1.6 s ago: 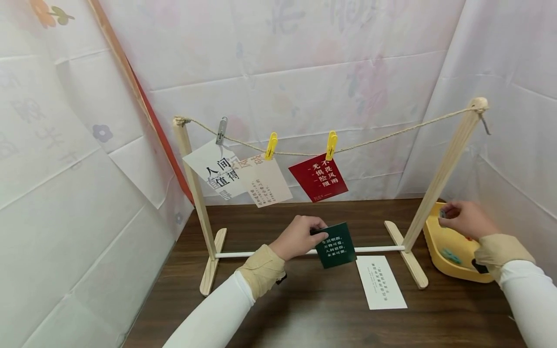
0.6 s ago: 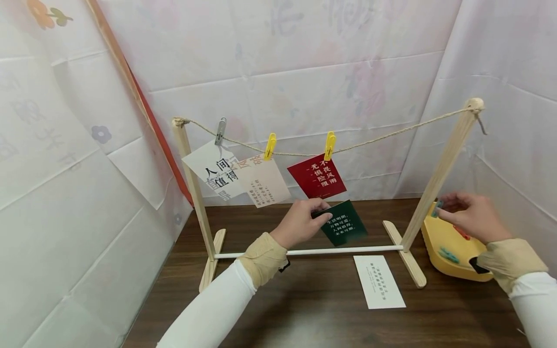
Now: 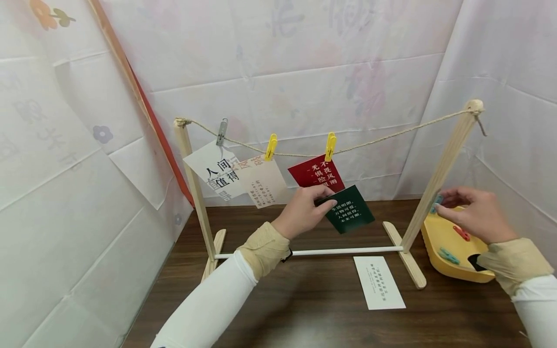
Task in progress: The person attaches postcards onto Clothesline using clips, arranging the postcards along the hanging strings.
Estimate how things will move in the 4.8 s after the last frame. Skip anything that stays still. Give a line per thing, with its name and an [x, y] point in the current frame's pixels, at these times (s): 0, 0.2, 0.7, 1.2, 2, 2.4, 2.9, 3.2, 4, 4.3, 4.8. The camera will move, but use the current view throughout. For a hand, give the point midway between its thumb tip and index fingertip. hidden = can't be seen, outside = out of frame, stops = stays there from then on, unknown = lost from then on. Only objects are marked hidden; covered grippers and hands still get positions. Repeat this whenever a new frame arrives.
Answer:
dark green postcard: [349, 210] [351, 206] [356, 195] [359, 189] [361, 180] [364, 177] [367, 173] [366, 171] [364, 172] [363, 174] [364, 179]
light blue clothespin: [436, 205] [433, 203] [427, 196] [417, 187] [404, 167] [402, 156] [402, 146] [399, 138] [382, 133] [377, 138] [377, 144]
left hand: [330, 202] [331, 198] [336, 187] [339, 182] [342, 174] [346, 170] [351, 167] [352, 163] [351, 160] [350, 161] [349, 164]
right hand: [433, 205] [432, 204] [425, 197] [417, 188] [406, 167] [403, 154] [404, 143] [401, 135] [383, 121] [378, 127] [378, 132]

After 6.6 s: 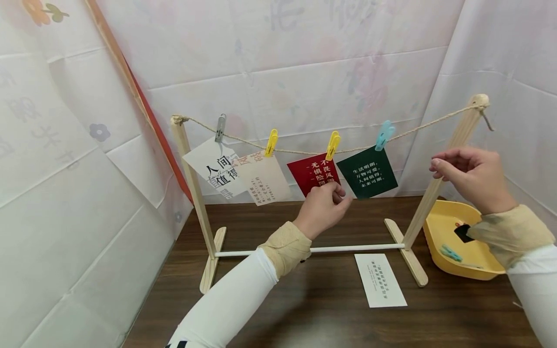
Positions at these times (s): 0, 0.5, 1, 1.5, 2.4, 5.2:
left hand: [342, 199] [340, 217] [339, 228] [340, 240] [342, 256] [362, 282]
right hand: [427, 163] [436, 177] [440, 188] [443, 200] [442, 213] unknown

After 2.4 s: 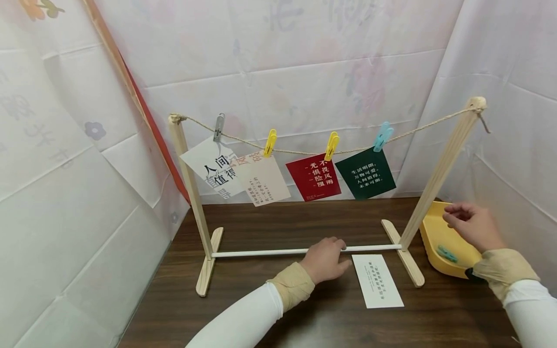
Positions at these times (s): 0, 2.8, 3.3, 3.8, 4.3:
white postcard with small green text: [377, 280] [376, 285] [373, 286] [368, 278] [362, 274]
light blue clothespin: [447, 254] hidden hidden hidden [443, 229]
left hand: [340, 257] [359, 282] [356, 282] [351, 266] [347, 257]

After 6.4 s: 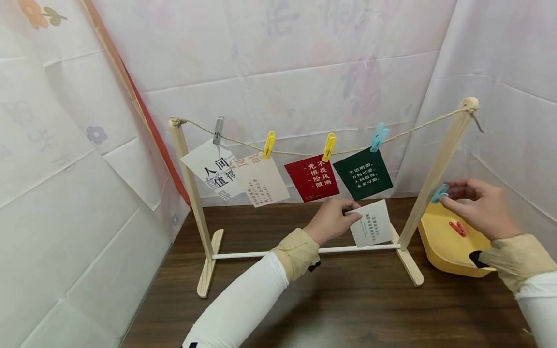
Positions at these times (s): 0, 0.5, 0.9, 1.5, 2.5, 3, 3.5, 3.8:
white postcard with small green text: [369, 224] [378, 206] [383, 194] [394, 180] [405, 166] [412, 160] stops
light blue clothespin: [440, 192] [439, 181] [439, 171] [442, 160] [449, 140] [450, 124] [446, 112] [438, 116]
left hand: [356, 216] [361, 200] [366, 188] [376, 173] [390, 158] [395, 152] [397, 148] [397, 147]
right hand: [439, 194] [438, 184] [440, 176] [446, 164] [454, 143] [459, 123] [453, 101] [442, 106]

